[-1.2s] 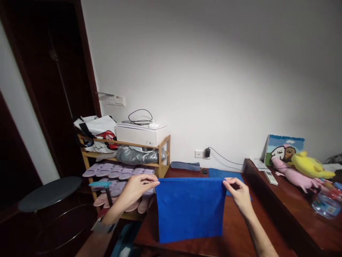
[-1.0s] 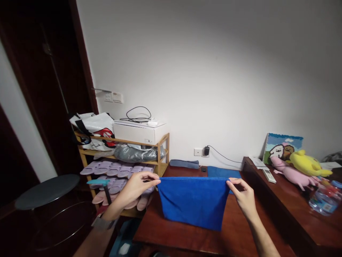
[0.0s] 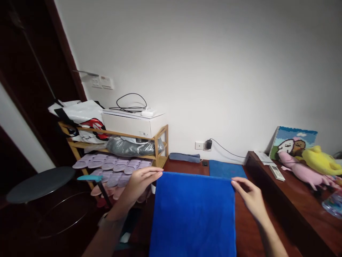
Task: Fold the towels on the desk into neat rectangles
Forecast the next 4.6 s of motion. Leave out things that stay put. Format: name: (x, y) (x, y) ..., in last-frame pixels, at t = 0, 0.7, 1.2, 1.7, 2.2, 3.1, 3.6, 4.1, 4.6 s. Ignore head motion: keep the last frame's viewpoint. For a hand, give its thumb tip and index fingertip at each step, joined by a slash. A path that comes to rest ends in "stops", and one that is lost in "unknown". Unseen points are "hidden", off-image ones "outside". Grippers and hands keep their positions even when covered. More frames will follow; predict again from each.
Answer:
royal blue square towel: (194, 218) (185, 212) (188, 211) (193, 221) (197, 216) (198, 217) (197, 212) stops
right hand: (232, 183)/(231, 181) (204, 179)/(202, 177) (197, 197)/(199, 189) (210, 203)/(211, 193) (196, 195)/(198, 187) (201, 193)/(202, 186) (211, 193)/(213, 186) (225, 216)/(228, 208) (213, 226)/(216, 214)

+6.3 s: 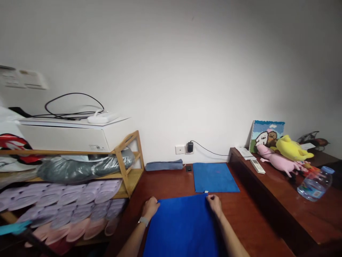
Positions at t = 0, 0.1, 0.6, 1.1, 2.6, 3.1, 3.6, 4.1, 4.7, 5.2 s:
royal blue square towel: (182, 228) (183, 228) (220, 219) (214, 174) (217, 179) stops
gray-blue long towel: (165, 166) (165, 166) (165, 166) (165, 166) (160, 168) (153, 182) (155, 231) outside (180, 251) (177, 249)
left hand: (158, 204)/(157, 207) (158, 204)/(158, 206) (186, 191)/(183, 192) (197, 157)/(198, 156) (139, 214)/(142, 204) (138, 212)/(142, 205) outside outside outside outside
right hand: (205, 194)/(207, 198) (207, 194)/(208, 198) (255, 195)/(249, 192) (231, 160)/(229, 157) (171, 164)/(170, 162) (160, 173)/(162, 173) (197, 248)/(195, 254) (221, 214)/(227, 224) (237, 222)/(232, 212) (225, 231)/(219, 227)

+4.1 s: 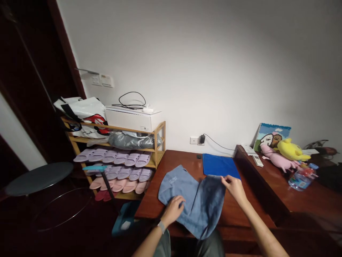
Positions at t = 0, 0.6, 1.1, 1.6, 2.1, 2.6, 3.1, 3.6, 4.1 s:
left hand: (182, 204)/(186, 202) (163, 205)/(163, 201) (152, 205)/(153, 198) (149, 214)/(149, 205) (163, 188)/(163, 183) (171, 181)/(171, 177) unknown
right hand: (221, 176)/(224, 185) (232, 193)/(230, 188) (222, 198)/(218, 195) (247, 231)/(243, 225) (225, 196)/(224, 191) (216, 186)/(215, 181) (232, 186)/(231, 182) (228, 185)/(230, 180) (228, 185)/(231, 180)

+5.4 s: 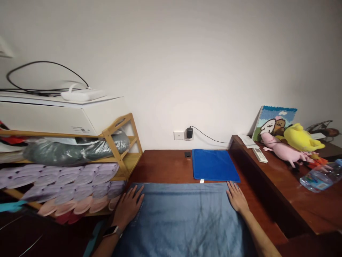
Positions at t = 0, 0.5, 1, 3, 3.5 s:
right hand: (227, 191)/(228, 182) (220, 190)/(219, 182) (224, 191)/(225, 182) (239, 216)/(238, 204) (241, 226)/(237, 211)

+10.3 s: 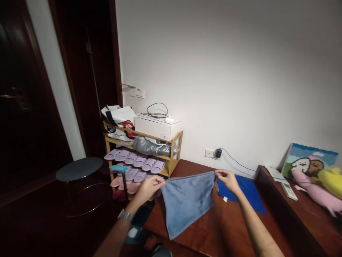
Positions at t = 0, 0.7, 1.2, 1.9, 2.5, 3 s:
gray-blue long towel: (187, 204) (202, 214) (210, 211) (197, 216) (194, 214) (195, 216)
left hand: (165, 182)/(163, 183) (180, 168)/(175, 169) (183, 172)/(176, 172) (187, 173)/(184, 174) (189, 179)/(191, 180) (190, 189)/(190, 183)
right hand: (215, 174)/(214, 173) (248, 192)/(246, 190) (254, 200)/(254, 198) (222, 183)/(221, 188) (213, 190)/(210, 185) (211, 193)/(213, 188)

